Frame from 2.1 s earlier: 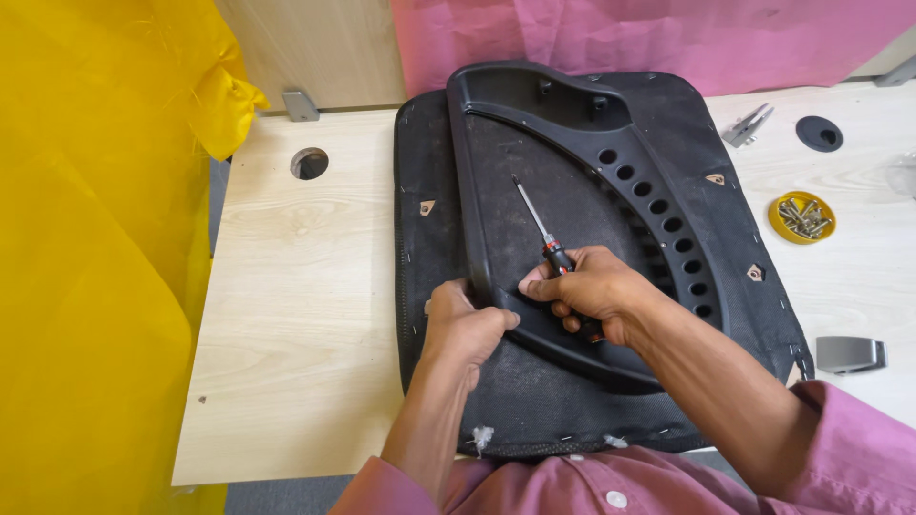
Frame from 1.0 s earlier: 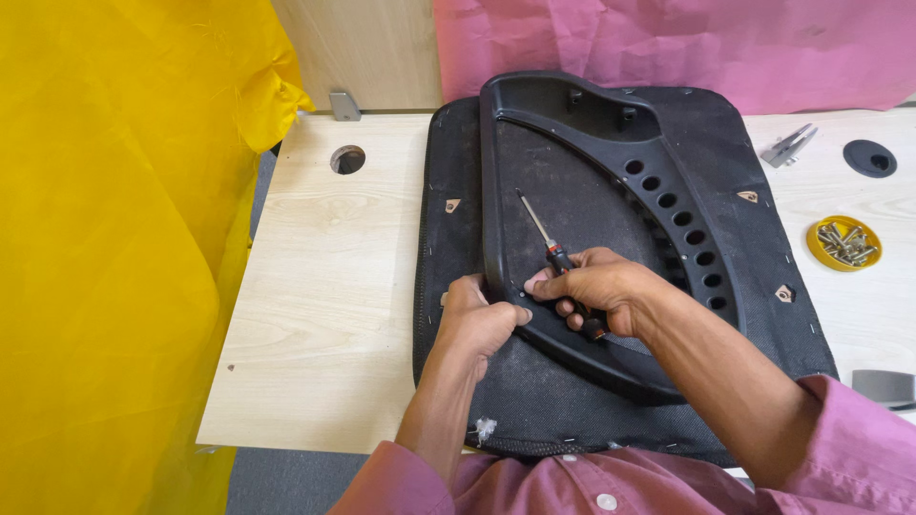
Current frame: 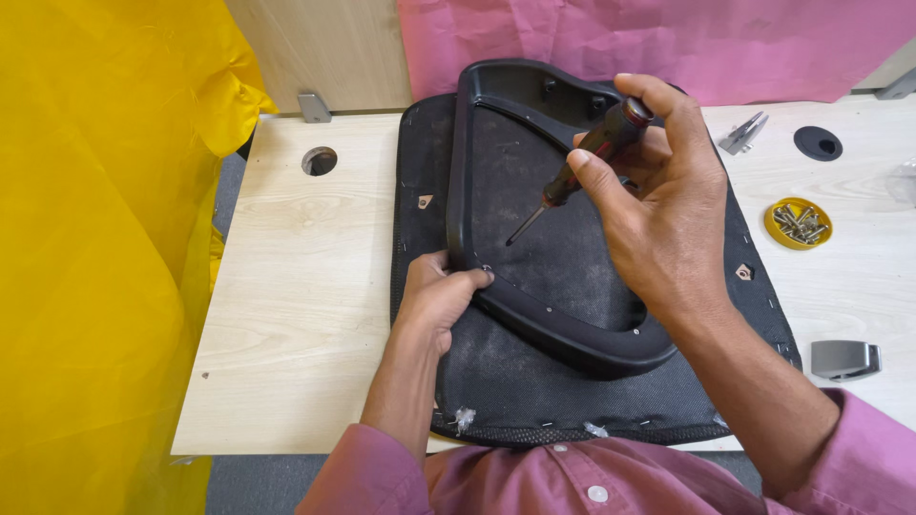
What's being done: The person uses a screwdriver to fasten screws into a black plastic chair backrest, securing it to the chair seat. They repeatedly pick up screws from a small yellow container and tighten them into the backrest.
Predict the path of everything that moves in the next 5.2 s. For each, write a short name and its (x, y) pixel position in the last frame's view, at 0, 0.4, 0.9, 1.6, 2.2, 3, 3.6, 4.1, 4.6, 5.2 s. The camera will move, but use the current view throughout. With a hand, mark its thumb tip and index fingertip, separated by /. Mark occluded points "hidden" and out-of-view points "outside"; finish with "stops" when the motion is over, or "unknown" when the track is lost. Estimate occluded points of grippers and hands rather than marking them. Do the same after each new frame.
black plastic chair frame with holes: (551, 122) (528, 115) (525, 111) (457, 199) (542, 324) (542, 323) (554, 327) (550, 324) (636, 240) (593, 260)
red and black screwdriver: (572, 179) (529, 192) (518, 190) (484, 195) (465, 192) (467, 192) (475, 194) (484, 198) (513, 194) (557, 221)
left hand: (487, 273)/(483, 264) (479, 270)/(474, 262) (478, 272)/(473, 261) (486, 274)/(474, 261) (487, 275)/(479, 264) (484, 276)/(476, 261) (486, 275)/(476, 260) (486, 276)/(469, 259) (461, 258)/(459, 244) (422, 213)/(418, 203)
right hand: (581, 160)/(622, 86) (530, 174)/(555, 90) (520, 179)/(538, 95) (490, 153)/(472, 105) (446, 145)/(429, 104) (449, 155)/(430, 106) (435, 163)/(456, 115) (452, 163)/(502, 146) (523, 192)/(526, 150) (591, 209)/(592, 195)

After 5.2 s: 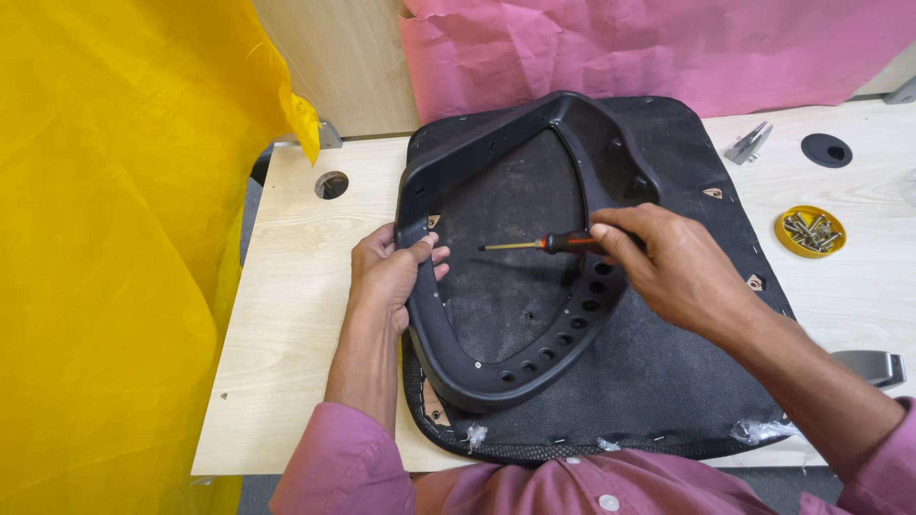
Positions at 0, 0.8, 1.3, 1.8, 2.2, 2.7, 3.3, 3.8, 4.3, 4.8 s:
black plastic chair frame with holes: (601, 279) (568, 374) (566, 372) (348, 298) (347, 168) (457, 201) (480, 201) (465, 155) (456, 122) (444, 149)
red and black screwdriver: (561, 243) (569, 285) (610, 193) (575, 230) (627, 259) (733, 304) (715, 286) (750, 271) (704, 253) (684, 263)
left hand: (432, 238)/(429, 228) (449, 227)/(436, 201) (446, 237)/(454, 240) (414, 121)/(394, 131) (566, 145)/(558, 146) (611, 279)/(593, 275) (645, 329)/(631, 275) (673, 261)/(623, 179) (662, 239)/(602, 220) (655, 257)/(585, 209)
right hand: (593, 231)/(596, 216) (600, 272)/(607, 315) (683, 146)/(676, 224) (613, 227)/(634, 260) (694, 260)/(636, 314) (770, 309)/(760, 322) (760, 289)/(738, 305) (776, 293)/(771, 293) (712, 275)/(722, 269) (691, 276)/(703, 272)

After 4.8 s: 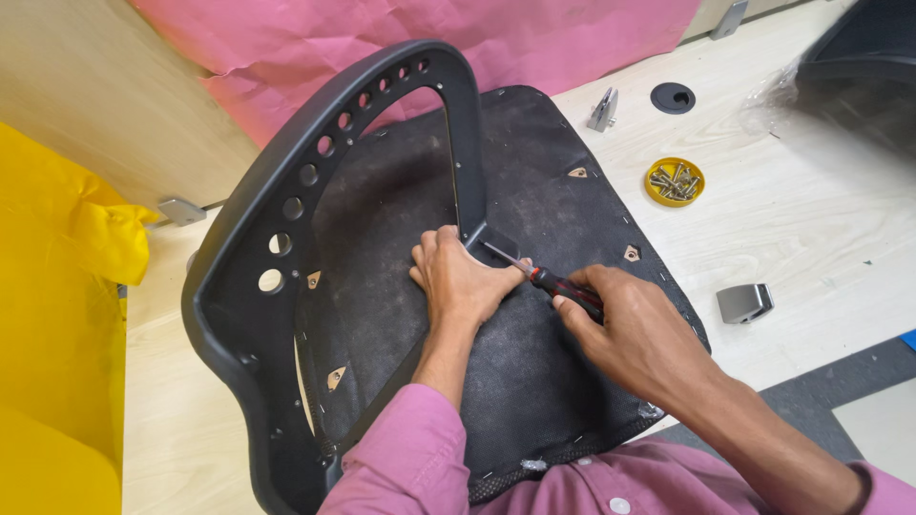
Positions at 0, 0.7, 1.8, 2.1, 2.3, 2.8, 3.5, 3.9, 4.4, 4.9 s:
black plastic chair frame with holes: (283, 225) (295, 227) (286, 227) (287, 224) (299, 229) (319, 241) (297, 236) (285, 236) (279, 232) (275, 233)
red and black screwdriver: (544, 279) (541, 279) (541, 279) (536, 275) (533, 283) (537, 273) (534, 277) (523, 259) (524, 272) (521, 252)
left hand: (531, 267)/(456, 234) (538, 279)/(462, 235) (534, 278)/(460, 236) (536, 279)/(464, 238) (534, 280)/(468, 238) (531, 285)/(461, 238) (528, 280)/(458, 239) (526, 277)/(463, 242) stops
right hand: (551, 294)/(566, 280) (555, 296)/(568, 286) (556, 299)/(569, 282) (555, 303)/(566, 277) (548, 272)/(540, 295) (551, 260)/(556, 282) (537, 259)/(532, 277) (527, 267)/(537, 262) (528, 300)/(538, 290) (529, 272)/(540, 250)

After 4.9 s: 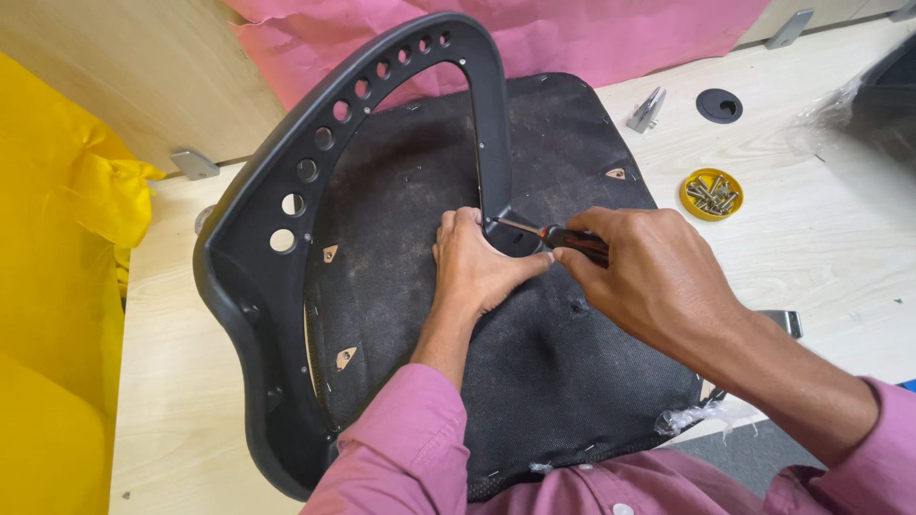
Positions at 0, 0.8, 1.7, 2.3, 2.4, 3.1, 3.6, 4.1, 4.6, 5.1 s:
black plastic chair frame with holes: (298, 187) (294, 186) (306, 180) (308, 188) (315, 184) (312, 184) (312, 184) (312, 187) (308, 191) (319, 194)
red and black screwdriver: (557, 237) (552, 240) (566, 247) (562, 249) (563, 247) (572, 255) (560, 250) (576, 257) (569, 231) (574, 256)
left hand: (550, 261)/(480, 218) (551, 258)/(492, 230) (554, 271)/(492, 235) (558, 285)/(491, 229) (558, 286)/(496, 230) (559, 280)/(496, 231) (557, 278)/(500, 233) (559, 279)/(492, 217) stops
right hand: (562, 260)/(577, 238) (560, 259)/(569, 231) (570, 268)/(572, 249) (564, 267)/(582, 259) (567, 255)/(575, 261) (588, 279)/(597, 253) (566, 249)/(570, 267) (582, 274)/(595, 254) (573, 241)/(577, 229) (599, 242)/(588, 264)

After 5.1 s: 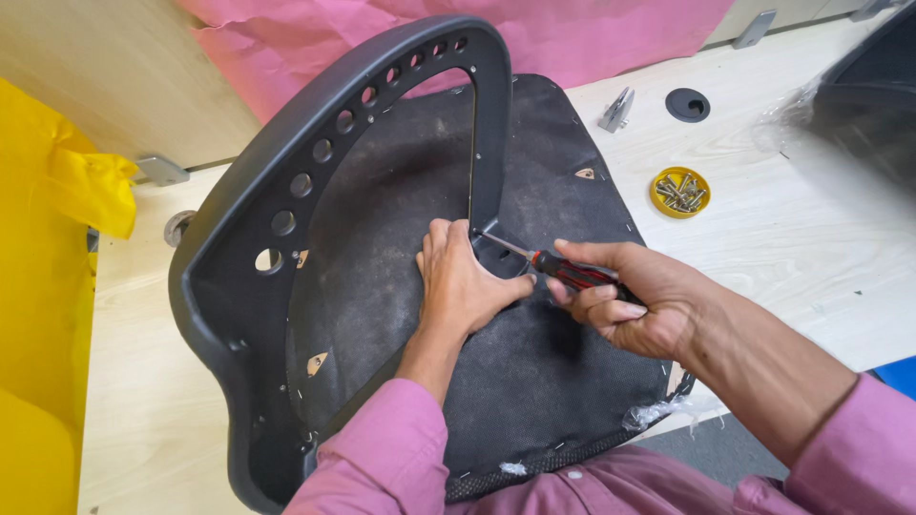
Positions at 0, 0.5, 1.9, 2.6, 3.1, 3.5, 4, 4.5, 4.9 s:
black plastic chair frame with holes: (289, 203) (277, 200) (276, 199) (278, 191) (267, 194) (276, 166) (279, 202) (272, 195) (286, 204)
red and black screwdriver: (547, 263) (534, 261) (529, 249) (538, 251) (527, 235) (526, 248) (537, 244) (524, 232) (533, 240)
left hand: (531, 287)/(468, 231) (536, 287)/(465, 231) (528, 275)/(463, 232) (529, 271)/(470, 235) (529, 268)/(472, 237) (534, 268)/(458, 219) (527, 267)/(457, 213) (526, 264)/(463, 219) (531, 257)/(460, 219)
right hand: (571, 249)/(561, 271) (540, 288)/(532, 248) (528, 251)/(532, 238) (543, 232)/(539, 250) (527, 251)/(524, 229) (526, 256)/(533, 241) (547, 246)/(548, 258) (520, 237)/(524, 230) (545, 226)/(540, 237)

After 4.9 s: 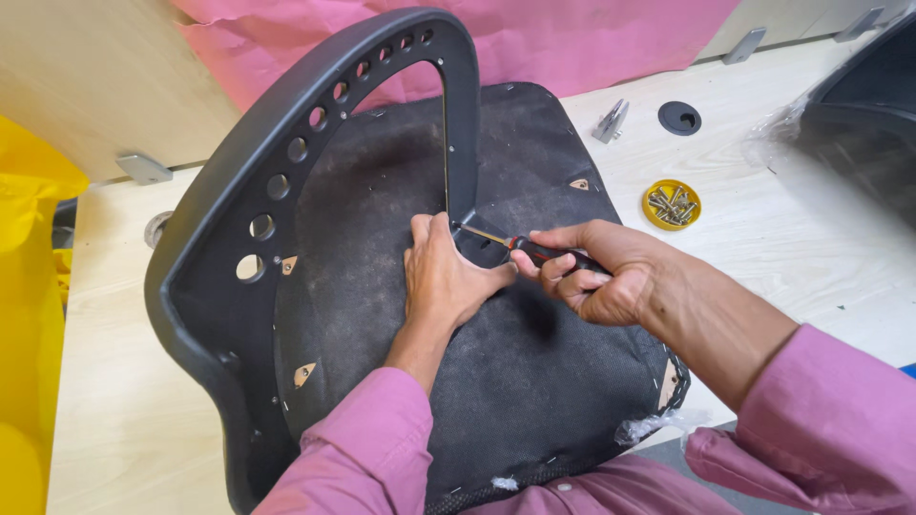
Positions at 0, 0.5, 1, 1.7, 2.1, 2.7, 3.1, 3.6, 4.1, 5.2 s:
black plastic chair frame with holes: (266, 206) (246, 198) (247, 199) (254, 204) (258, 198) (240, 196) (237, 191) (252, 203) (251, 201) (268, 197)
red and black screwdriver: (525, 248) (513, 241) (519, 244) (516, 242) (512, 240) (509, 235) (511, 232) (529, 235) (517, 236) (520, 244)
left hand: (522, 266)/(450, 224) (516, 266)/(453, 228) (512, 260)/(442, 221) (518, 258)/(436, 216) (511, 259)/(431, 209) (509, 249)/(439, 217) (512, 255)/(463, 232) (516, 272)/(443, 223) stops
right hand: (538, 234)/(532, 245) (513, 258)/(528, 255) (528, 225)/(532, 245) (516, 232)/(523, 245) (518, 258)/(534, 246) (511, 221)/(508, 239) (518, 254)/(539, 245) (532, 213)/(541, 233) (522, 256)/(534, 240) (526, 223)/(518, 238)

